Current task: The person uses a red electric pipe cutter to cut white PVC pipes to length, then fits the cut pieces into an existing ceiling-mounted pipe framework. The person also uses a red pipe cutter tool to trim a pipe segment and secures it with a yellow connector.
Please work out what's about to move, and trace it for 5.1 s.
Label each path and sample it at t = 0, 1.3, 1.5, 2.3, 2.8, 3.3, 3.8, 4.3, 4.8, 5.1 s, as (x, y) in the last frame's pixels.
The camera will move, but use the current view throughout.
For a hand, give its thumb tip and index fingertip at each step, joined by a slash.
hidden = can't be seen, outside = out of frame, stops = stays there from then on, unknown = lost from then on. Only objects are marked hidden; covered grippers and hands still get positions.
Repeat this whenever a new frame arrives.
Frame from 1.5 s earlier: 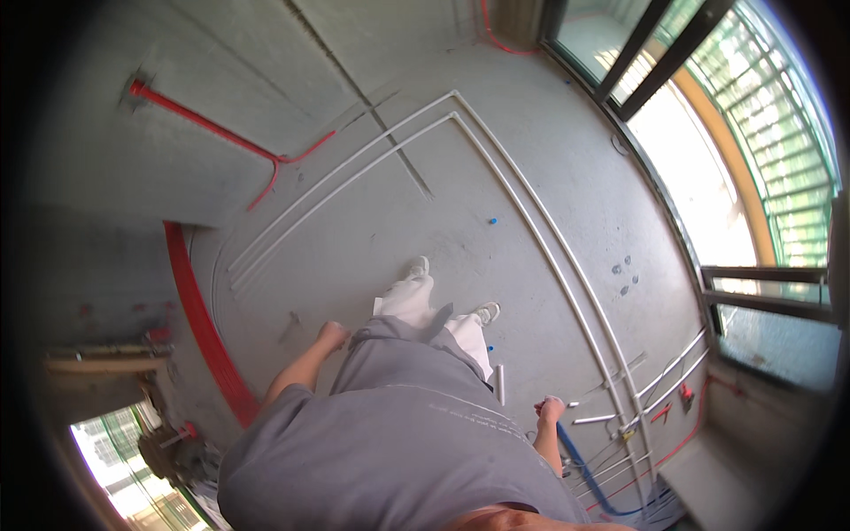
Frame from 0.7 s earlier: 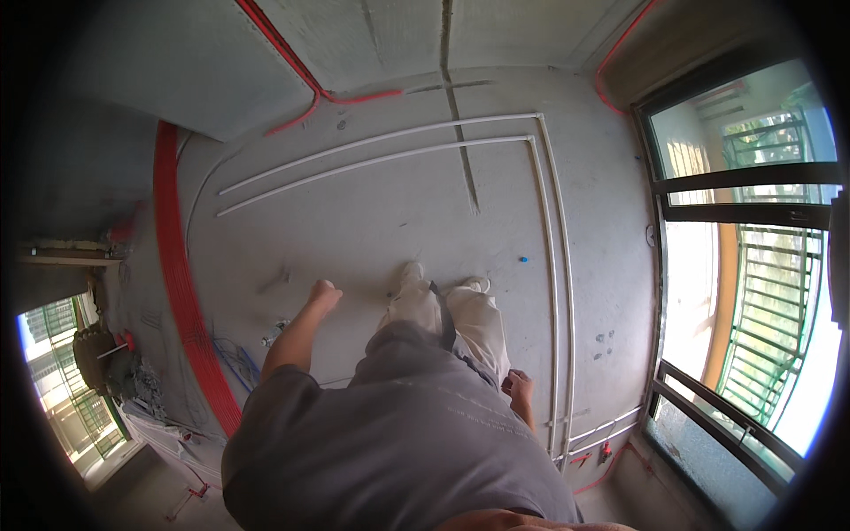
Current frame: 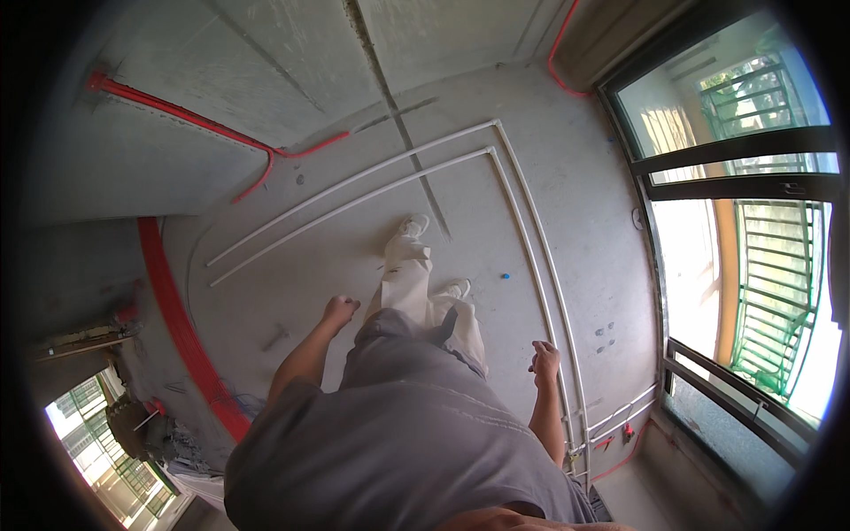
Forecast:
left hand: (360, 303)/(356, 308) (370, 212)/(364, 216) (415, 214)/(405, 217) (540, 366)/(537, 365) (577, 461)/(574, 457) (553, 471)/(551, 465) (577, 494)/(574, 489) (559, 488)/(554, 486) (539, 507)/(533, 505) (523, 496)/(519, 494)
right hand: (536, 343)/(531, 344) (426, 392)/(423, 390) (399, 401)/(395, 398) (435, 447)/(433, 443) (457, 485)/(458, 484) (480, 522)/(479, 520) (512, 530)/(511, 528) (556, 524)/(554, 524) (589, 503)/(587, 504) (601, 491)/(600, 490)

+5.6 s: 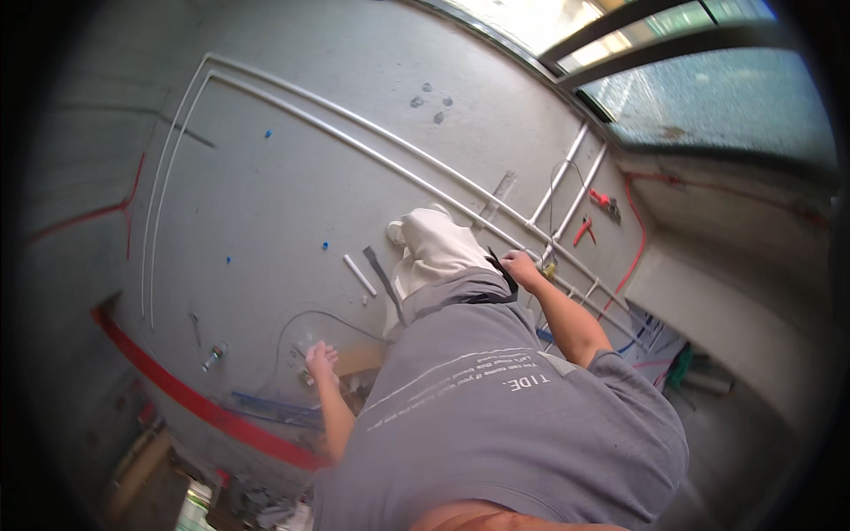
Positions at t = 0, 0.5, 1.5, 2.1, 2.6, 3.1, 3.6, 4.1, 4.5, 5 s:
left hand: (322, 342)/(325, 343) (252, 305)/(257, 310) (166, 298)/(173, 305) (124, 284)/(127, 287) (103, 280)/(104, 283) (119, 209)/(118, 211) (179, 185)/(177, 185) (372, 199)/(368, 198) (355, 250)/(347, 245) (493, 234)/(485, 232)
right hand: (502, 262)/(501, 264) (404, 206)/(408, 213) (182, 141)/(184, 143) (119, 151)/(123, 152) (162, 273)/(167, 273) (190, 337)/(193, 337) (243, 339)/(243, 336) (287, 362)/(285, 361) (415, 390)/(414, 387) (516, 357)/(515, 358)

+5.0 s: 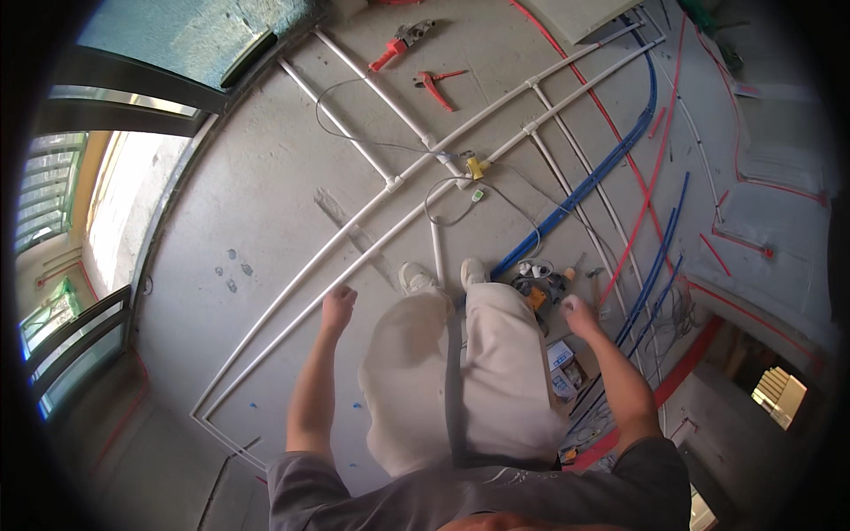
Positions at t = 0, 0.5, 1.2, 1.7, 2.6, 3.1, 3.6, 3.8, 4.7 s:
red pipe cutter: (433, 85) (434, 90) (457, 160) (472, 201) (478, 204) stops
long white PVC pipe: (323, 296) (323, 296) (380, 240) (391, 235) (395, 244) stops
left hand: (354, 293)/(353, 297) (433, 172)/(430, 177) (441, 190)/(438, 184) (454, 186)/(450, 188) (466, 194)/(463, 191) stops
right hand: (562, 308)/(565, 307) (438, 101)/(446, 72) (461, 183)/(461, 174) (471, 222)/(468, 205) (479, 221)/(475, 207) (479, 222)/(478, 211) stops

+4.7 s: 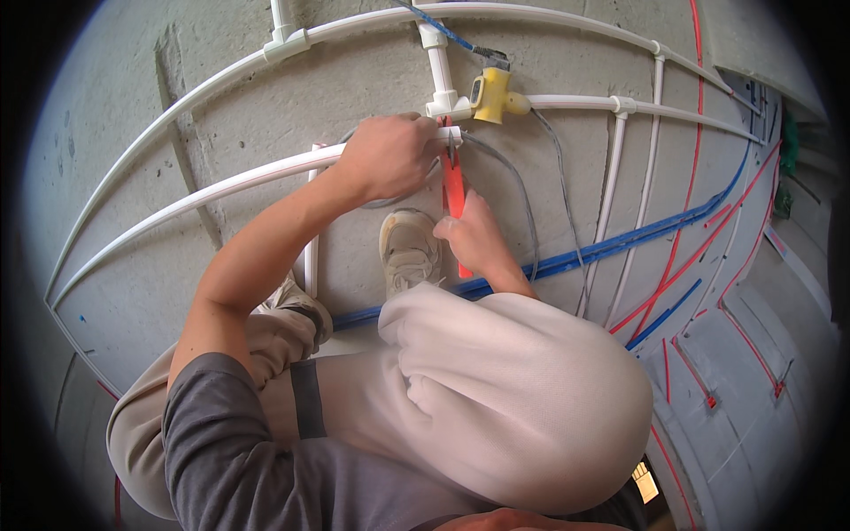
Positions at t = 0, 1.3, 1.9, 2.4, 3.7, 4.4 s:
red pipe cutter: (453, 185) (451, 181) (440, 168) (432, 174) (529, 237) (529, 237)
long white PVC pipe: (212, 192) (225, 179) (217, 179) (228, 200) (162, 187) (156, 174)
left hand: (435, 146)/(429, 138) (416, 147)/(418, 135) (413, 143)/(413, 131) (410, 164)/(409, 155) (329, 120)/(330, 116) (371, 91)/(371, 79)
right hand: (440, 223)/(447, 204) (440, 212)/(440, 183) (420, 188)/(434, 181) (408, 205)/(422, 210) (529, 127)/(540, 122) outside

